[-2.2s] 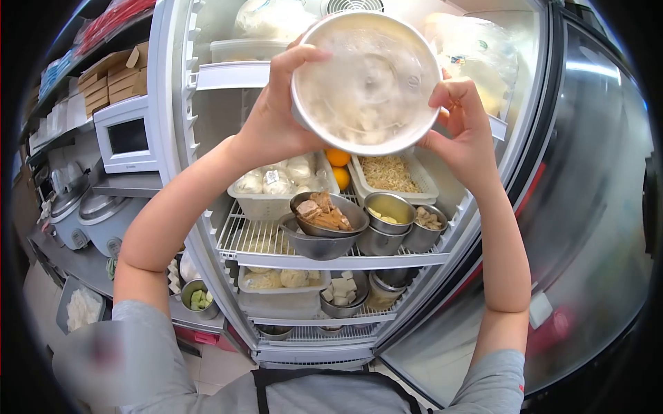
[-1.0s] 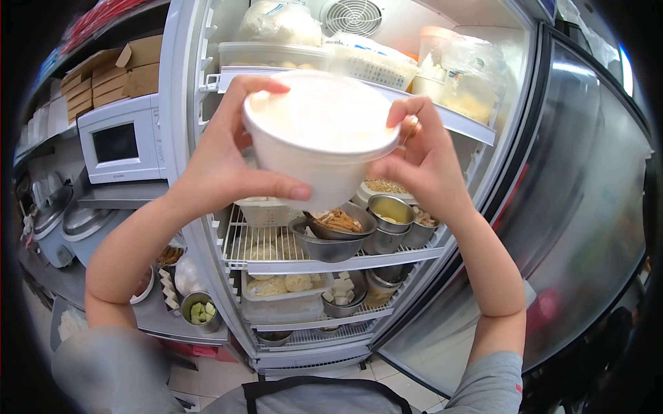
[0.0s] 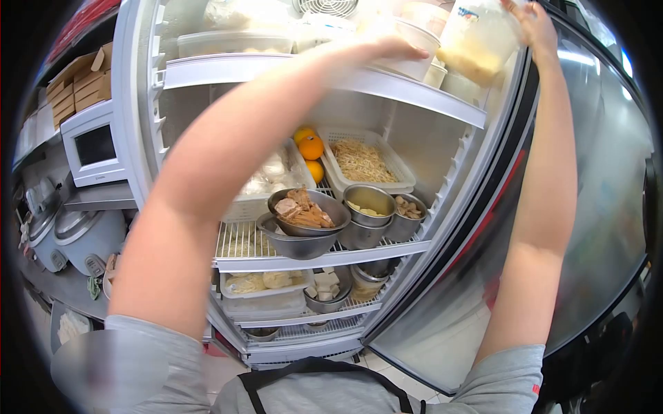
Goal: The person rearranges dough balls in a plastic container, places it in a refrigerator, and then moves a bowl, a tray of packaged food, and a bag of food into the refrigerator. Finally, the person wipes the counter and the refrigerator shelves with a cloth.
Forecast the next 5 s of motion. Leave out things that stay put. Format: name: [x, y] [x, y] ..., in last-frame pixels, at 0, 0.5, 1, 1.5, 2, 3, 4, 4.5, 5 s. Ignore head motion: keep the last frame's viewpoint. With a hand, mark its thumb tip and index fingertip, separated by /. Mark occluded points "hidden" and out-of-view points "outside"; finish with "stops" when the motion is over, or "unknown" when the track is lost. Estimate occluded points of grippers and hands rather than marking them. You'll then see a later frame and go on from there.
white lidded paper bowl: [406, 54] [459, 84] stops
bagged clear tub of yellow food: [477, 43] [471, 43] hidden hidden hidden [466, 35] stops
metal pot of green vegetable pieces: [182, 310] [182, 310] [182, 310] [182, 310] [182, 312] [269, 301] [397, 56] stops
long metal tray of dumplings: [154, 288] [154, 288] [154, 288] [154, 288] [154, 288] [143, 301] [92, 101] [265, 39] hidden
plastic bag of buns with blue print: [243, 13] [243, 13] [243, 13] [243, 13] [243, 13] [243, 13] [243, 13] [243, 13] [262, 20]
left hand: [423, 55]/[403, 24] [446, 77]/[432, 63] unknown
right hand: [502, 1]/[520, 12] outside unknown

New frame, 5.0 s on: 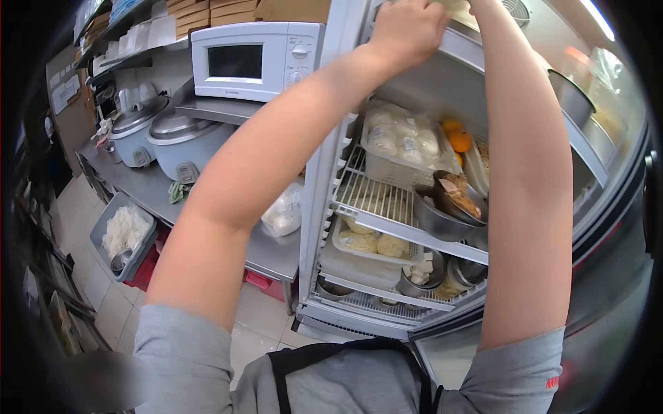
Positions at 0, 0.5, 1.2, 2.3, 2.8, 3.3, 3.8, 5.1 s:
plastic bag of buns with blue print: [459, 10] outside [503, 86] [392, 254] [382, 236] [463, 116] [462, 111] [403, 107]
left hand: [449, 17]/[440, 14] [440, 17]/[433, 14] [466, 51]/[464, 46] [334, 266]/[362, 257] [332, 233]/[353, 224] [306, 180]/[298, 151] [340, 150]/[331, 123] [334, 150]/[331, 124]
right hand: outside outside [559, 151]/[578, 93] [428, 277]/[433, 238] [413, 247]/[431, 199] [489, 132]/[479, 125] [487, 120]/[482, 116] outside

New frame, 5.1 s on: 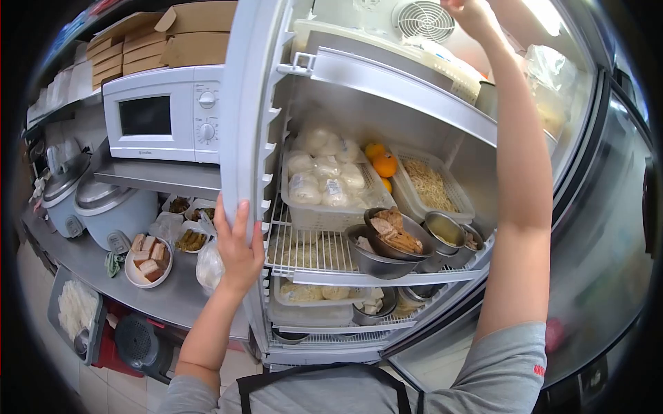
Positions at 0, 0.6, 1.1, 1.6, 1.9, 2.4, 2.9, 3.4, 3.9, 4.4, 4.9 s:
plastic bag of buns with black writing: [210, 266] [210, 266] [210, 266] [210, 266] [219, 268] [222, 270] [193, 312] [185, 345] [198, 365] [443, 208] outside
glass refrigerator door: [596, 269] [596, 269] [511, 324] [469, 344] [447, 352] [463, 348] [505, 332] stops
left hand: [254, 221]/[244, 198] [256, 221]/[248, 201] [327, 216]/[328, 212] unknown
right hand: [441, 12]/[439, 6] [504, 15]/[500, 0] [593, 91]/[591, 76] unknown

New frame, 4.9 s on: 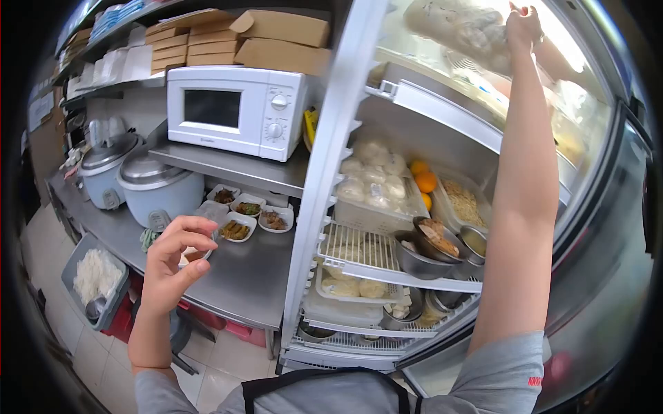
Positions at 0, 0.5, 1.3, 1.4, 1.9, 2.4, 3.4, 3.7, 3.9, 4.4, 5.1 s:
plastic bag of buns with black writing: [461, 27] [457, 68] hidden hidden hidden hidden hidden hidden hidden hidden hidden
glass refrigerator door: [590, 310] [590, 310] [590, 310] [590, 310] [590, 310] [590, 310] [590, 310] [590, 310] [590, 310] [590, 310] [507, 385]
left hand: [209, 263]/[212, 246] [219, 256]/[222, 249] [384, 209]/[387, 197] [391, 185]/[392, 174] [393, 161]/[388, 157] [382, 170]/[380, 163] unknown
right hand: [511, 6]/[527, 11] [465, 42]/[475, 21] [522, 329]/[531, 294] [515, 327]/[523, 301] [519, 331]/[525, 322] [508, 312]/[512, 304] unknown

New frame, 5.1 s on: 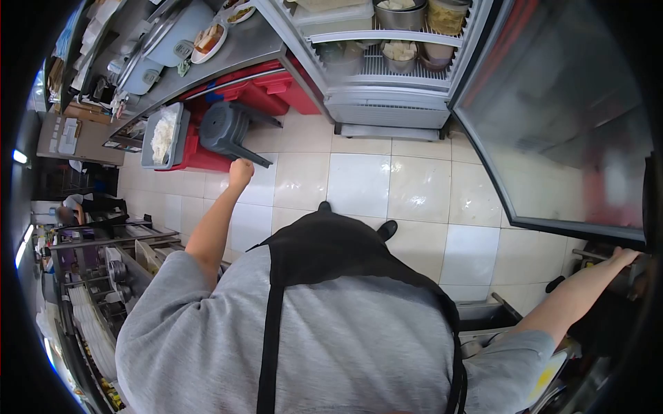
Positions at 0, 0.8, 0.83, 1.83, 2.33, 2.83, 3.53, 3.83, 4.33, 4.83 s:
glass refrigerator door: [559, 124] [539, 117] [532, 115] [496, 74] [533, 132] [512, 92] stops
green cloth: [183, 68] [183, 68] [183, 68] [183, 68] [183, 68] [183, 68] [184, 65] [193, 69] [220, 50] [254, 3]
left hand: [250, 165]/[251, 169] [225, 188]/[227, 189] [222, 188]/[224, 190] [212, 198]/[213, 202] [240, 157]/[241, 157] [231, 139]/[233, 141] [183, 66]/[178, 64] [192, 69]/[191, 67] [211, 39]/[214, 39] [185, 62]/[191, 57]
right hand: [642, 231]/[639, 227] [525, 341]/[549, 327] [517, 332]/[540, 333] [243, 138]/[259, 164] [506, 332]/[518, 345] [545, 111]/[604, 195] [250, 2]/outside [238, 16]/[243, 13] [228, 42]/[229, 47] outside

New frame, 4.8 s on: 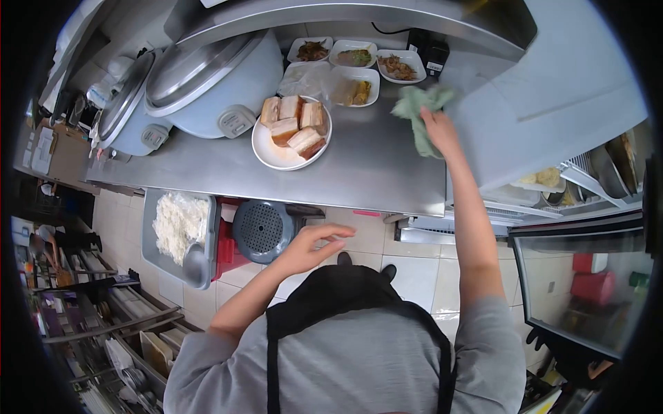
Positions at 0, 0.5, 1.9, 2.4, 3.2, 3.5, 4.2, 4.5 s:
green cloth: [421, 112] [398, 174] [468, 275] [506, 301] [557, 229] [492, 259] [522, 262] [540, 254]
left hand: [341, 243]/[352, 233] [303, 202]/[307, 204] [395, 231]/[395, 226] [474, 267]/[472, 262] [481, 232]/[476, 228] [510, 243]/[505, 240] [505, 253]/[499, 250] [526, 216]/[515, 211]
right hand: [424, 109]/[425, 109] [403, 187]/[400, 167] [475, 265]/[477, 243] [513, 291]/[512, 284] [560, 238]/[560, 228] [503, 255]/[493, 251] [530, 252]/[524, 244] [549, 249]/[547, 244]

